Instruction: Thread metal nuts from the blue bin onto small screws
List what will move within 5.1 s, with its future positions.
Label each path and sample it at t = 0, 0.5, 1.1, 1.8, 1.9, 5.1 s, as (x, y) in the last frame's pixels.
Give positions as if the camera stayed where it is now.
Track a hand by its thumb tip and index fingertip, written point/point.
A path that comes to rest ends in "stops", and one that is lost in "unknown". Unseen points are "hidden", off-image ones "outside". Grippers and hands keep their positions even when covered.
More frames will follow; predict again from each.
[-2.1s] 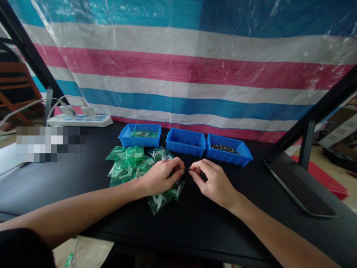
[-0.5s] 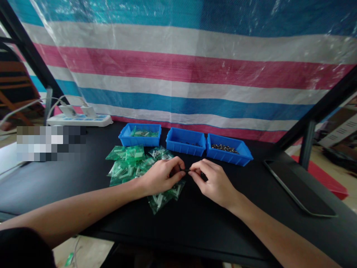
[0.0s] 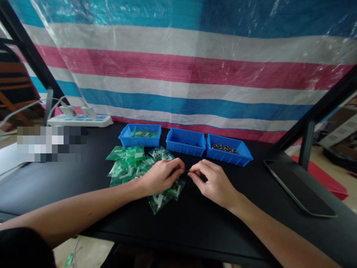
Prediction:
small metal nut: (189, 172) (189, 171) (189, 172) (190, 173) (190, 173) (187, 165)
left hand: (181, 170)/(183, 172) (182, 170)/(185, 171) (186, 175)/(190, 175) (184, 175)/(184, 174) (184, 175)/(183, 174) (180, 167)/(182, 168)

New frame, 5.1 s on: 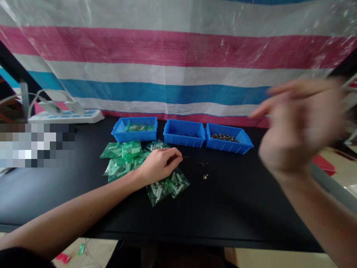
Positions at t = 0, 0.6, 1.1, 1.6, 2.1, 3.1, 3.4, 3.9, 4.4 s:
small black screw: (185, 158) (189, 164) (187, 162) (187, 167) stops
small metal nut: (187, 158) (192, 164) (188, 163) (189, 168) stops
left hand: (180, 160)/(182, 161) (184, 165)/(185, 166) (184, 164)/(184, 166) (185, 165)/(185, 168) (185, 167)/(185, 170) (186, 170)/(183, 172) (185, 167)/(183, 170) stops

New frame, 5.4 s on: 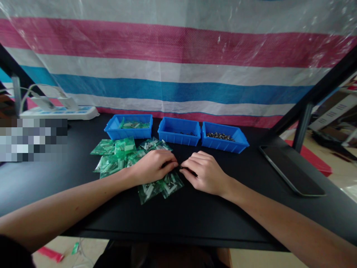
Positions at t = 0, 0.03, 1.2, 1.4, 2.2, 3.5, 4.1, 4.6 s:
small black screw: (180, 166) (180, 166) (179, 168) (179, 168) (178, 167) (178, 166) (179, 164) (227, 131)
small metal nut: (181, 167) (181, 167) hidden hidden hidden hidden (180, 166) (227, 131)
right hand: (181, 169)/(183, 170) (181, 169)/(183, 170) (180, 176)/(180, 177) (181, 174)/(177, 176) (181, 173)/(175, 177) (181, 172)/(177, 172) (182, 169)/(180, 169) (229, 132)/(227, 134)

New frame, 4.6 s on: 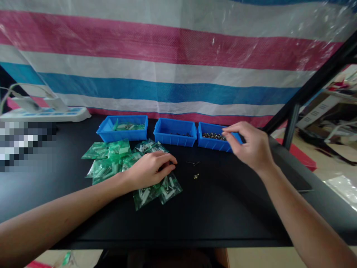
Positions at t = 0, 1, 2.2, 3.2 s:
small black screw: (223, 132) (234, 138) hidden hidden
small metal nut: (223, 132) (234, 138) hidden hidden
small black screw: hidden hidden (177, 144) (170, 153)
left hand: (174, 165)/(177, 164) (174, 166)/(176, 168) (171, 158)/(176, 152) (169, 151)/(169, 156)
right hand: (225, 133)/(223, 135) (235, 138)/(234, 139) (181, 146)/(177, 147) (174, 158)/(168, 156)

